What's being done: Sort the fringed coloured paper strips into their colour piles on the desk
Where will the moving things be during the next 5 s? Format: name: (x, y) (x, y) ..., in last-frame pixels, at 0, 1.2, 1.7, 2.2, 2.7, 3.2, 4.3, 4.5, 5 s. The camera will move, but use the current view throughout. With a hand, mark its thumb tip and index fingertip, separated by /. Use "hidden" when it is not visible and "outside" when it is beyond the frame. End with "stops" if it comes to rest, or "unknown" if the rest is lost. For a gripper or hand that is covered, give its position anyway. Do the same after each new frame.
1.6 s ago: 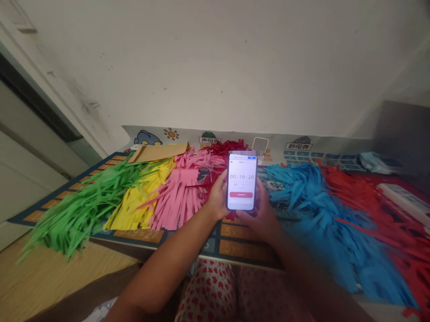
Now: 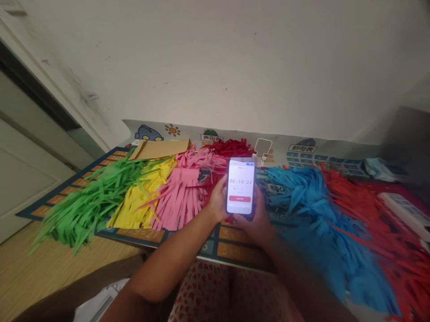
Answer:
right hand: (235, 214)/(253, 184) (234, 214)/(252, 187) (234, 214)/(252, 187) (234, 214)/(252, 187) (234, 214)/(252, 187) (236, 213)/(251, 187) (238, 213)/(251, 187) (241, 209)/(254, 185) (249, 204)/(253, 183)

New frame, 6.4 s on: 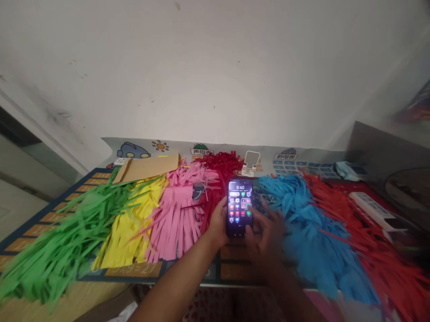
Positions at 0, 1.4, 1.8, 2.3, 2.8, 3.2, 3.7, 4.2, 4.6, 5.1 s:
smartphone: (240, 208) (239, 209) (239, 210) (239, 211) (240, 211) (239, 211) (240, 210) (240, 210) (240, 211) (233, 203)
left hand: (229, 196)/(245, 199) (228, 197)/(243, 198) (228, 197)/(243, 198) (229, 197)/(243, 198) (229, 198)/(243, 201) (229, 198)/(243, 200) (229, 198)/(242, 200) (228, 197)/(243, 199) (228, 198)/(241, 199) (221, 192)/(237, 194)
right hand: (248, 226)/(248, 209) (245, 207)/(240, 204) (246, 208)/(239, 207) (251, 206)/(241, 208) (251, 206)/(241, 205) (250, 207)/(241, 202) (250, 206)/(241, 202) (250, 206)/(240, 203) (249, 206)/(241, 202) (244, 224)/(241, 195)

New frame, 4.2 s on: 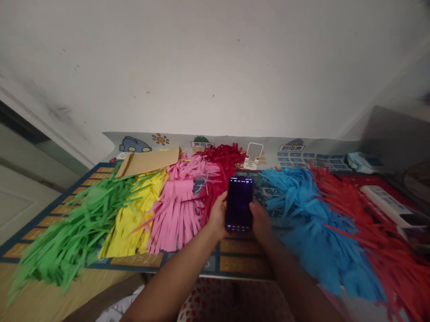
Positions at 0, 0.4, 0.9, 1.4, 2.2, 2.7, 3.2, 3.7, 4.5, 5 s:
smartphone: (239, 205) (239, 205) (232, 197) stops
left hand: (228, 192)/(243, 193) (228, 192)/(241, 193) (220, 187)/(237, 188) stops
right hand: (250, 200)/(240, 197) (249, 201)/(241, 196) (244, 219)/(242, 189) (242, 222)/(240, 191) (240, 220)/(244, 189) stops

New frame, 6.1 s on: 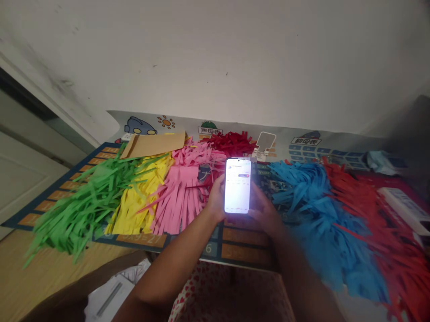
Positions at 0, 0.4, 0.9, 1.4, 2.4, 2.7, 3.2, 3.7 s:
smartphone: (238, 186) (238, 186) (238, 186) (238, 186) (238, 186) (238, 187) (247, 173) (270, 123)
left hand: (227, 174)/(243, 176) (226, 174)/(243, 177) (227, 174)/(243, 178) (227, 174)/(242, 178) (227, 174)/(242, 178) (227, 174)/(243, 177) (234, 160)/(250, 168) (267, 108)/(269, 114)
right hand: (246, 211)/(248, 181) (246, 210)/(248, 180) (246, 210)/(248, 181) (245, 210)/(248, 181) (249, 205)/(252, 184) (246, 209)/(238, 192) (264, 181)/(252, 187) (276, 133)/(270, 135)

